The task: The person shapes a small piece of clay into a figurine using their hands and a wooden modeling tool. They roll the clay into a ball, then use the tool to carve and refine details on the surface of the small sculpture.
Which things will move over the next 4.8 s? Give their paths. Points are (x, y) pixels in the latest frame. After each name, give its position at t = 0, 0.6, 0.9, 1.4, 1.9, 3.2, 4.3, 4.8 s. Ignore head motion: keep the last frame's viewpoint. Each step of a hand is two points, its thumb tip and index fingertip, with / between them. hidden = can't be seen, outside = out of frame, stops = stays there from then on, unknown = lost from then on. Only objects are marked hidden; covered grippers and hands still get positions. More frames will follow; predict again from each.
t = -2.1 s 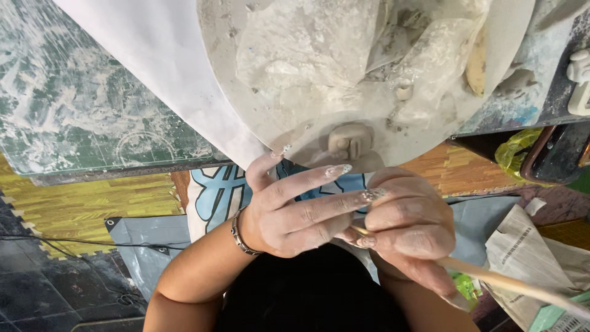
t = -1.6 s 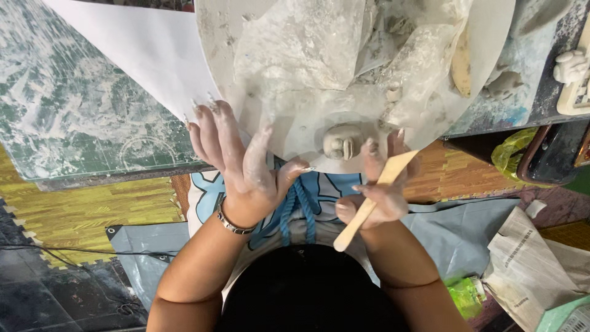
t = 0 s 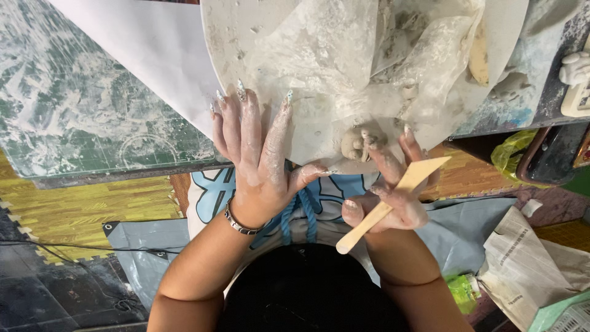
flat wooden modeling tool with angled tip: (391, 203) (383, 199) (382, 199) (383, 194) (394, 188) (468, 214) (457, 215) (457, 213)
round white pottery turntable: (363, 72) (364, 72) (365, 71) (362, 70) (361, 73) (353, 81) stops
left hand: (328, 172)/(282, 106) (327, 171)/(283, 106) (329, 172)/(281, 104) (331, 171)/(285, 111) (331, 171)/(284, 113) (364, 183)/(348, 127) (355, 159)/(372, 131) (354, 156)/(377, 126)
right hand: (349, 193)/(379, 175) (346, 191)/(383, 177) (349, 190)/(382, 182) (350, 182)/(382, 175) (363, 162)/(395, 168) (489, 250)/(456, 177) (450, 203)/(405, 168) (452, 213)/(407, 170)

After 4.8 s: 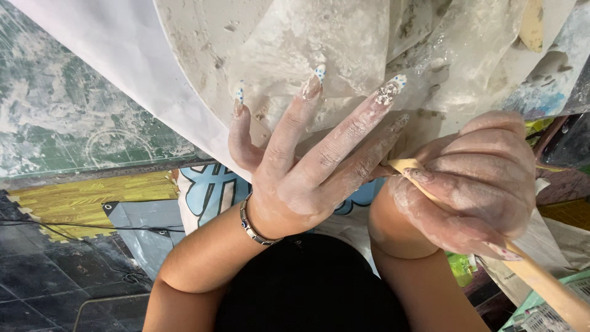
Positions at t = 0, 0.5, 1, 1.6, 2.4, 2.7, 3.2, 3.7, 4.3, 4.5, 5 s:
flat wooden modeling tool with angled tip: (489, 242) (479, 241) (466, 244) (507, 211) (462, 203) (438, 174) (438, 179) (435, 176) (533, 206) (524, 197) (494, 209)
round white pottery turntable: (360, 72) (360, 72) (360, 72) (360, 72) (360, 72) (371, 56) (370, 58) (371, 61) (394, 37) (404, 11) (409, 10)
small gray clay figurine: (378, 143) (378, 143) (378, 143) (378, 143) (378, 143) (371, 142) (370, 144) (370, 144) (300, 118) stops
left hand: (361, 158)/(390, 122) (366, 152)/(389, 122) (368, 152)/(389, 120) (365, 155)/(391, 122) (323, 226)/(289, 187) (349, 179)/(313, 119) (346, 177)/(312, 116) (347, 180)/(311, 113) (215, 162)/(176, 61) (243, 165)/(189, 70) (268, 160)/(201, 81)
right hand: (486, 245)/(426, 178) (483, 272)/(422, 180) (467, 263)/(423, 181) (518, 263)/(461, 196) (410, 228)/(426, 198) (372, 164)/(422, 159) (372, 168)/(419, 162) (369, 154)/(418, 160) (522, 171)/(560, 160) (496, 162)/(551, 160) (472, 169)/(521, 178)

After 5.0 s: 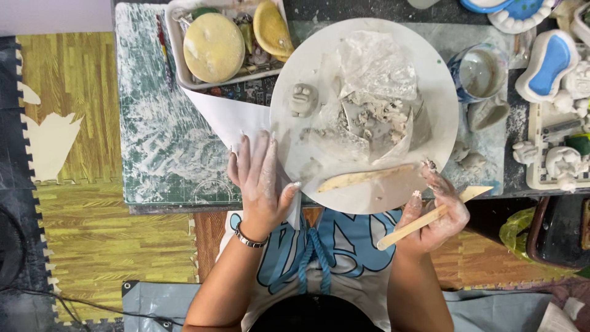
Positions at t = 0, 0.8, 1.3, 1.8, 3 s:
flat wooden modeling tool with angled tip: (433, 216) (401, 233) (376, 221) (379, 220) (368, 215)
round white pottery turntable: (363, 115) (368, 118) (351, 119) (353, 123) (350, 128)
small gray clay figurine: (301, 100) (301, 100) (359, 175) stops
left hand: (299, 182)/(272, 142) (329, 216)/(299, 172) (337, 221)/(317, 180) (338, 219)/(320, 182) (338, 220)/(322, 184)
right hand: (417, 194)/(439, 193) (389, 223)/(407, 213) (354, 208)/(375, 205) (356, 207)/(376, 203) (347, 205)/(370, 199)

